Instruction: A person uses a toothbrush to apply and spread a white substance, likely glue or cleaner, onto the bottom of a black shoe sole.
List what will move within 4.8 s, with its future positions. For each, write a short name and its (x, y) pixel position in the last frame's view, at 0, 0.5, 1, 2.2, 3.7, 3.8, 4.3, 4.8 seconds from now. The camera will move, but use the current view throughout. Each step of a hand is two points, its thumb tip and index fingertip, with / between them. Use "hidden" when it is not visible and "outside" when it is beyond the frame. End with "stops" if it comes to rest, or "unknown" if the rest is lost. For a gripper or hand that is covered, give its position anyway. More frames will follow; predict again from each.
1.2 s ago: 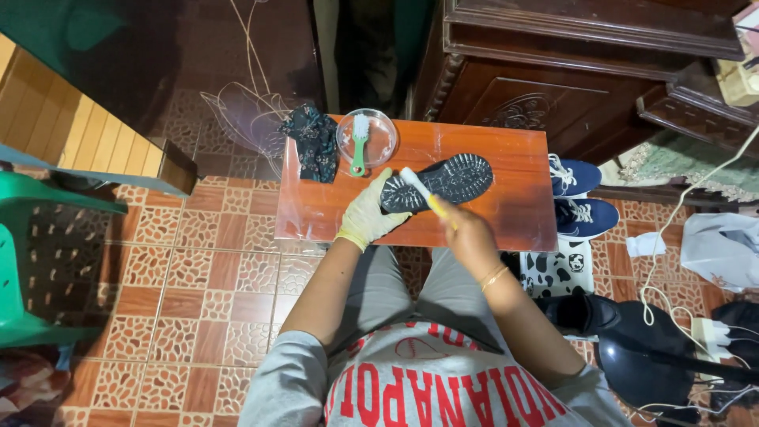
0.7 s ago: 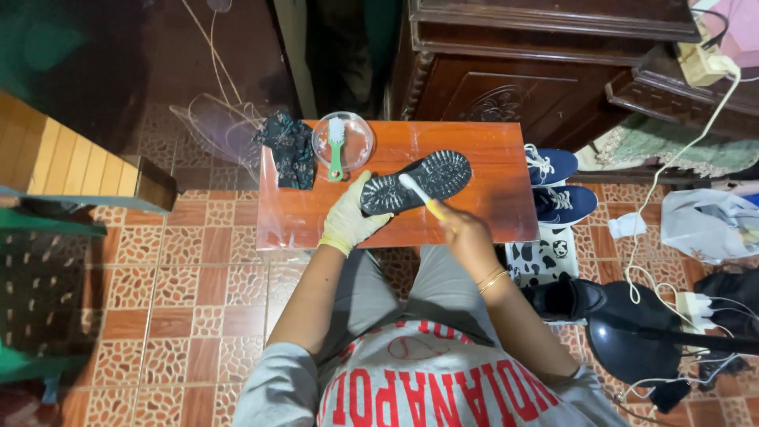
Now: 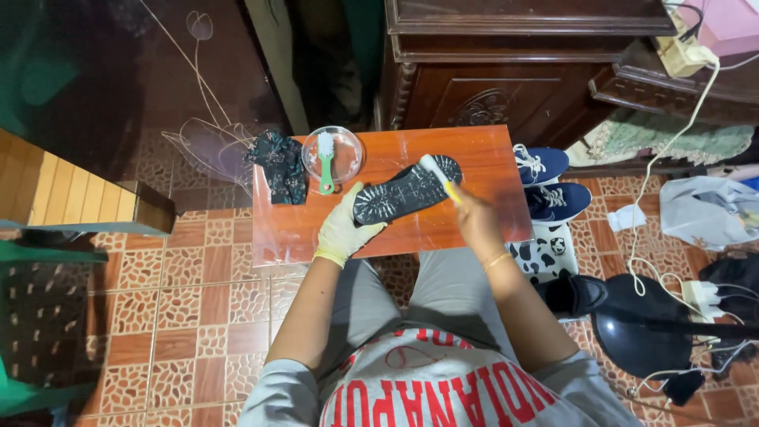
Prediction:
yellow and white toothbrush: (448, 185) (457, 184) (454, 186) (475, 200) (458, 209) (438, 223) (446, 219) (446, 222)
right hand: (455, 205)/(449, 183) (461, 206)/(457, 182) (461, 205)/(455, 183) (481, 219)/(476, 199) (464, 226)/(456, 205) (447, 238)/(438, 219) (457, 234)/(449, 214) (451, 239)/(446, 215)

